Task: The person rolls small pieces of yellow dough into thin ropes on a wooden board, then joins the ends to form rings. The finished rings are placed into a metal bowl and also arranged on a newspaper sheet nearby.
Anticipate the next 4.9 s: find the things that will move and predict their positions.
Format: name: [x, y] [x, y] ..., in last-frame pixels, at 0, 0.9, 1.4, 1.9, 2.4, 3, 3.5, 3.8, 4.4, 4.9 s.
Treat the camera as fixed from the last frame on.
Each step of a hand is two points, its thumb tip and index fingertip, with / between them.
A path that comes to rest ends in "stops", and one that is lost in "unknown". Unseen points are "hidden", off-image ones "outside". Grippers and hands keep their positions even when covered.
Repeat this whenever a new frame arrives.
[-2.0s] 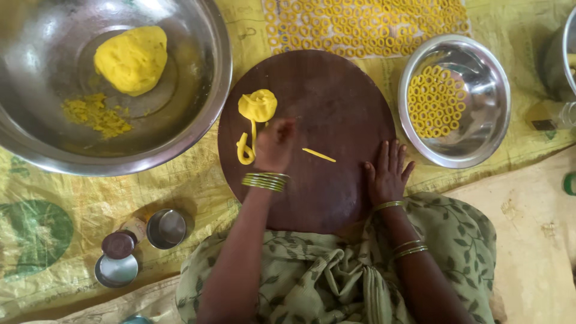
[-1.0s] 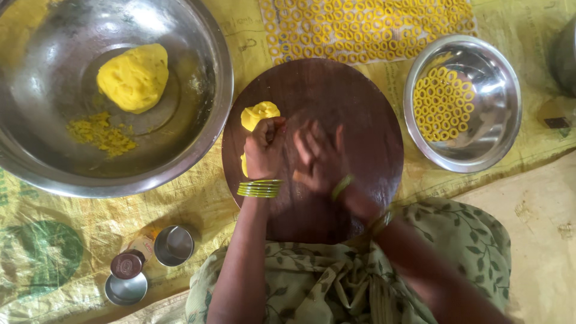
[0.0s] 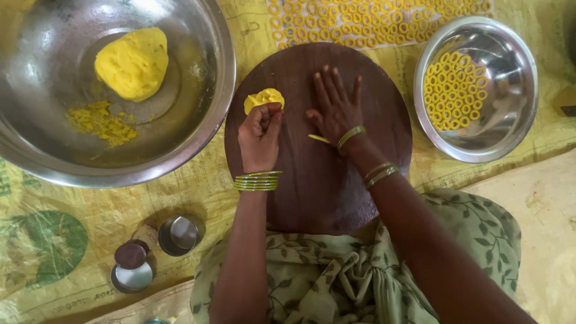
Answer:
short yellow dough rope / ring: [320, 139] [314, 137] [317, 182] [312, 167] [342, 147] [335, 149] [333, 154] [333, 148] stops
left hand: [278, 114]/[279, 106] [282, 114]/[281, 108] [283, 116]/[283, 109] [300, 126]/[299, 119] [330, 141]/[336, 142] [325, 134]/[332, 134] [330, 135]/[328, 131] [329, 135]/[331, 132] [331, 141]/[329, 126] [331, 145]/[327, 125]
right hand: [307, 111]/[319, 73] [299, 127]/[310, 85] [340, 157]/[350, 135] [316, 169]/[315, 164] [357, 150]/[355, 145] [355, 151]/[350, 147] [348, 154]/[348, 145] [348, 151]/[344, 143] [339, 155]/[338, 144] [343, 155]/[343, 147]

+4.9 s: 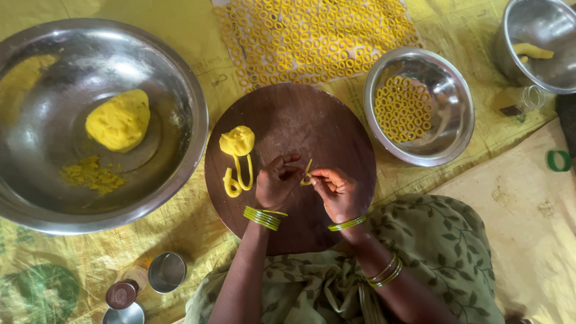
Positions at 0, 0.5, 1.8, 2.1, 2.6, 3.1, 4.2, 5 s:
short yellow dough rope / ring: [306, 176] [307, 180] hidden hidden hidden [288, 175] [299, 170] [305, 174]
left hand: [302, 173]/[296, 156] [302, 178]/[296, 156] [233, 149]/[223, 137] [226, 147]/[219, 139] [232, 147]/[228, 140] [280, 172]/[280, 153] [301, 172]/[294, 142] [300, 175]/[300, 166]
right hand: [313, 181]/[313, 173] [318, 176]/[314, 166] [249, 126]/[248, 122] [256, 154]/[247, 134] [269, 164]/[256, 141] [295, 180]/[291, 168] [305, 174]/[303, 166] [311, 173]/[309, 166]

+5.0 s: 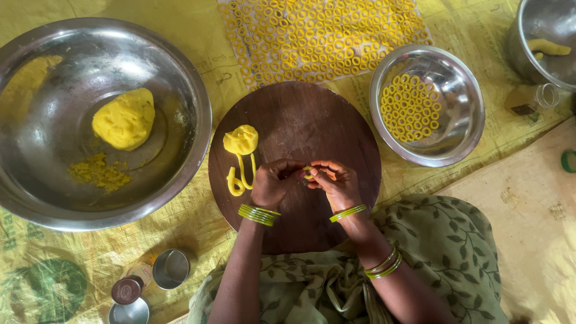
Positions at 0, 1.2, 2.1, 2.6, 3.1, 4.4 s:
short yellow dough rope / ring: [309, 173] [305, 170] [324, 112] stops
left hand: [304, 173]/[303, 164] [296, 170]/[287, 149] [235, 159]/[235, 131] [261, 162]/[257, 136] [226, 154]/[223, 135] [294, 182]/[292, 177]
right hand: [315, 171]/[312, 164] [311, 170]/[308, 164] [315, 176]/[335, 150] [315, 176]/[334, 151] [286, 188]/[300, 158] [315, 188]/[313, 183]

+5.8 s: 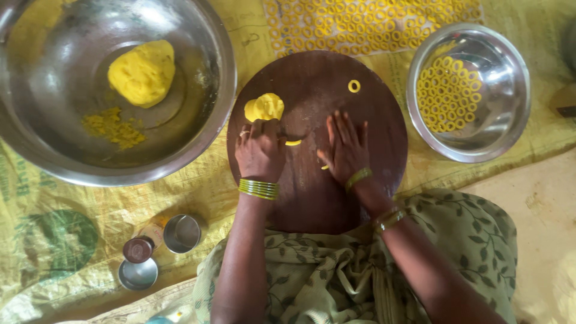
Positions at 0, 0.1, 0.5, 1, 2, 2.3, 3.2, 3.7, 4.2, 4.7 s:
short yellow dough rope: [326, 167] [326, 153] [326, 170] [345, 187] [354, 181] [334, 153] [322, 152] [334, 177] [328, 161] [330, 162]
left hand: [283, 138]/[273, 122] [283, 137]/[275, 122] [283, 137]/[274, 121] [287, 138]/[276, 122] [288, 140]/[277, 127] [287, 139]/[276, 119] [290, 140]/[279, 127] [291, 140]/[281, 125] [293, 139]/[281, 124] [296, 145]/[286, 125]
right hand: [318, 148]/[331, 117] [315, 126]/[330, 95] [323, 159]/[340, 127] [352, 204]/[365, 166] [299, 188]/[315, 150] [335, 115]/[357, 81] [318, 179]/[323, 139] [347, 211]/[351, 172] [327, 178]/[335, 139] [333, 181]/[335, 143]

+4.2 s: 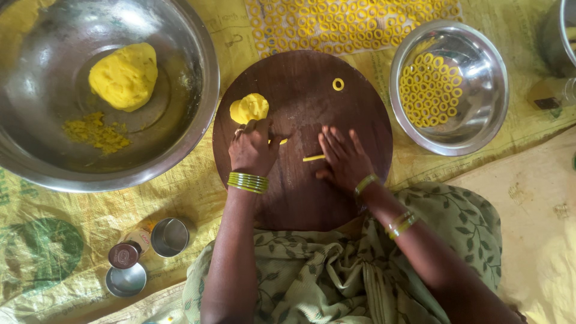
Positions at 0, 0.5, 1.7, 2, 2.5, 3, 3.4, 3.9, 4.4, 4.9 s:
short yellow dough rope: [316, 157] [317, 159] [324, 174] [318, 176] [313, 174] [312, 166] [322, 157] [321, 151] [321, 145] [328, 164]
long yellow dough strand: [282, 141] [281, 139] [277, 139] [281, 141] [250, 141] [284, 143] [287, 143] [283, 141] [288, 143] [284, 139]
left hand: [281, 136]/[268, 121] [284, 142]/[274, 122] [280, 144]/[271, 128] [290, 150]/[284, 135] [294, 150]/[288, 134] [293, 148]/[287, 135] [294, 146]/[287, 130] [289, 142]/[281, 126] [284, 139]/[277, 126] [288, 138]/[278, 119]
right hand: [316, 175]/[322, 136] [321, 178]/[322, 140] [341, 207]/[344, 166] [343, 216]/[334, 178] [342, 214]/[326, 175] [336, 199]/[324, 159] [337, 180]/[335, 143] [336, 178]/[337, 144] [331, 170]/[334, 135] [355, 204]/[359, 166]

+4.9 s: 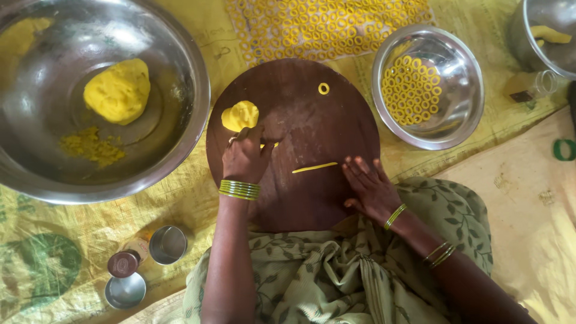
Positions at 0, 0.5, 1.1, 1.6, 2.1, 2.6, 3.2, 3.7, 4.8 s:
short yellow dough rope: [315, 167] [310, 158] [311, 154] [317, 169] [317, 148] [308, 170] [303, 157] [303, 152] [301, 161]
left hand: [273, 144]/[261, 126] [273, 145]/[253, 120] [278, 149]/[266, 129] [281, 154]/[274, 137] [279, 153]/[270, 138] stops
right hand: [344, 204]/[345, 166] [325, 179]/[326, 145] [325, 177]/[332, 142] [347, 192]/[360, 159] [329, 165]/[340, 133] [327, 212]/[329, 175] [311, 182]/[311, 146] [312, 175]/[311, 139] [309, 181]/[308, 146]

